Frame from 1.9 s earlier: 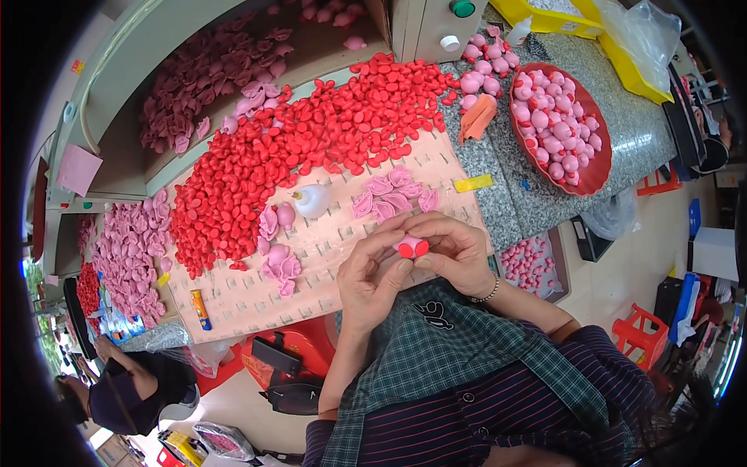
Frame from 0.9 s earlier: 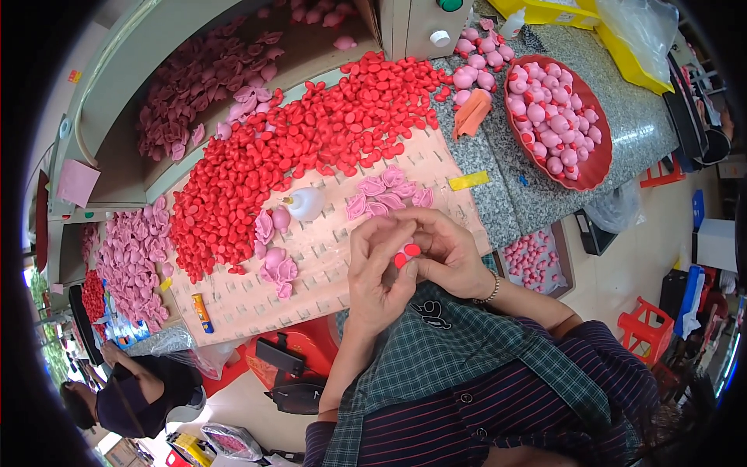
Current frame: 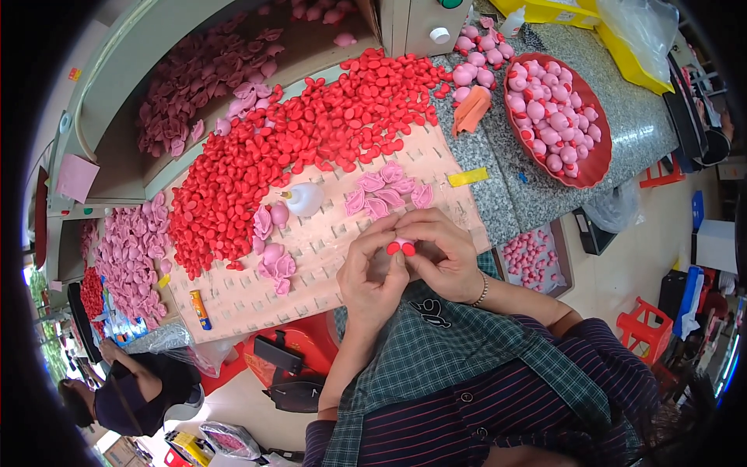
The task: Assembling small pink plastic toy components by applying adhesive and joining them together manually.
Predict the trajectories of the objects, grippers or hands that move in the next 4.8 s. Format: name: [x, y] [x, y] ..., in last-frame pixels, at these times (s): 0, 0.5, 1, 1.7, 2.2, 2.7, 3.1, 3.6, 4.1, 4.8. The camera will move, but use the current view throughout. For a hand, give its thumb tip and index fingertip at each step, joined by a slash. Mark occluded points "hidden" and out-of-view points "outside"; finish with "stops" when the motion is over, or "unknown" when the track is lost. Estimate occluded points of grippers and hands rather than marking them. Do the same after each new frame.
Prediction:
left hand: [402, 252]/[392, 235] [406, 253]/[394, 241] [404, 256]/[397, 244] [404, 255]/[394, 247] [403, 256]/[393, 249] [401, 258]/[393, 249] [401, 257]/[392, 249] [399, 259]/[391, 252] [398, 258]/[389, 251] [399, 254]/[393, 244]

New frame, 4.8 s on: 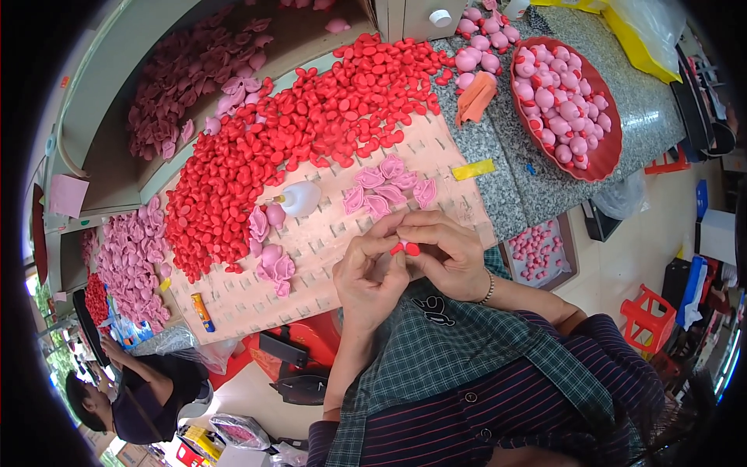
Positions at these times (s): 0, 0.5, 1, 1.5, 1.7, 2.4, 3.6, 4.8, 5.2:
left hand: [401, 252]/[395, 243] [402, 254]/[393, 243] [402, 255]/[391, 250] [400, 254]/[391, 249] [402, 256]/[392, 248] [401, 254]/[394, 245] [402, 258]/[394, 251] [421, 270]/[401, 244] [421, 266]/[403, 240]

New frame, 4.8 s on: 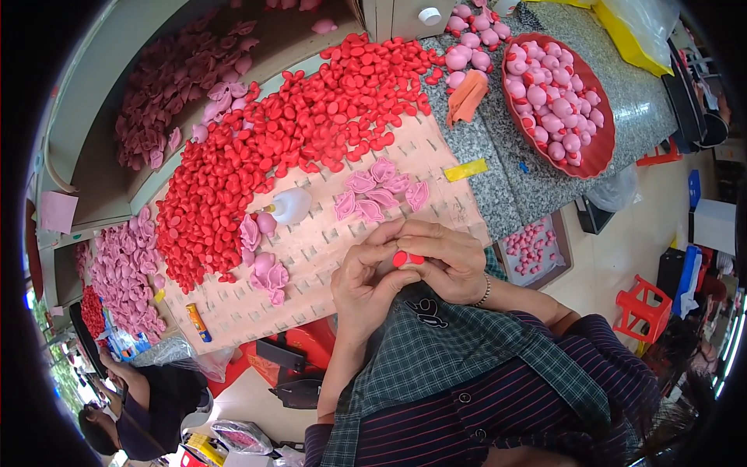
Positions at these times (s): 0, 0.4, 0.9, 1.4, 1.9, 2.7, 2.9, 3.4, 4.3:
pink toy with red feet: [407, 258] [407, 253] [405, 252] [393, 267] [408, 249] [397, 258] [399, 252] [547, 91] [529, 55]
left hand: [416, 274]/[394, 248] [416, 269]/[396, 244] [415, 266]/[394, 242] [419, 271]/[396, 229] [408, 265]/[398, 228] [400, 266]/[390, 227] [400, 262]/[393, 223] [389, 258]/[387, 233] [387, 257]/[387, 238]
right hand: [409, 262]/[402, 242] [411, 258]/[402, 238] [409, 259]/[401, 240] [403, 267]/[393, 257] [409, 261]/[402, 242] [403, 263]/[395, 250] [404, 258]/[397, 243] [543, 104]/[554, 87] [540, 70]/[535, 59]

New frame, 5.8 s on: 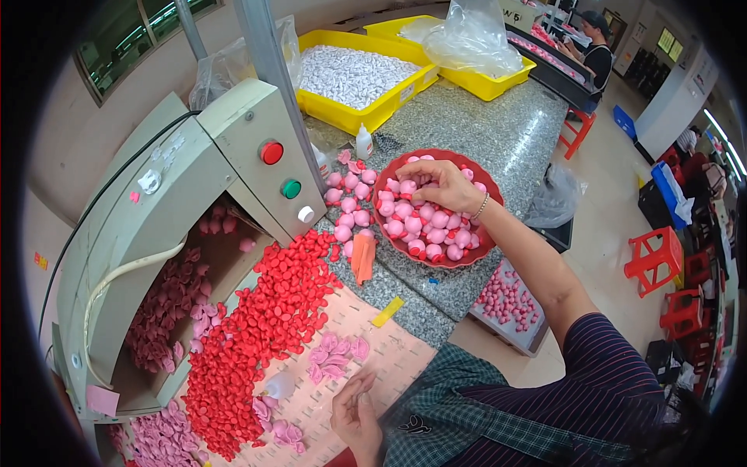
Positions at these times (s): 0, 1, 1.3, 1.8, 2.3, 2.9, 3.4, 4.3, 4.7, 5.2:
pink plastic half shell: [360, 348] [361, 343] [374, 331] [379, 334] [359, 381] [351, 397] [350, 401] [349, 387] stops
small red plastic foot piece: hidden hidden hidden hidden [217, 416] [340, 400] [340, 401] [344, 396] [343, 389] [338, 387]
left hand: [363, 394]/[358, 383] [323, 419]/[313, 417] [264, 427]/[256, 426] [250, 376]/[240, 368] [224, 414]/[209, 415] [338, 404]/[323, 402] [343, 406]/[330, 390] [356, 397]/[334, 391] [356, 394]/[335, 384] [353, 402]/[331, 384]
right hand: [417, 197]/[401, 178] [370, 345]/[360, 338] [381, 326]/[371, 317] [383, 333]/[373, 324] [366, 382]/[346, 372] [358, 402]/[346, 395] [356, 407]/[335, 390] [355, 391]/[344, 390] [356, 389]/[349, 390] [350, 392]/[341, 383]

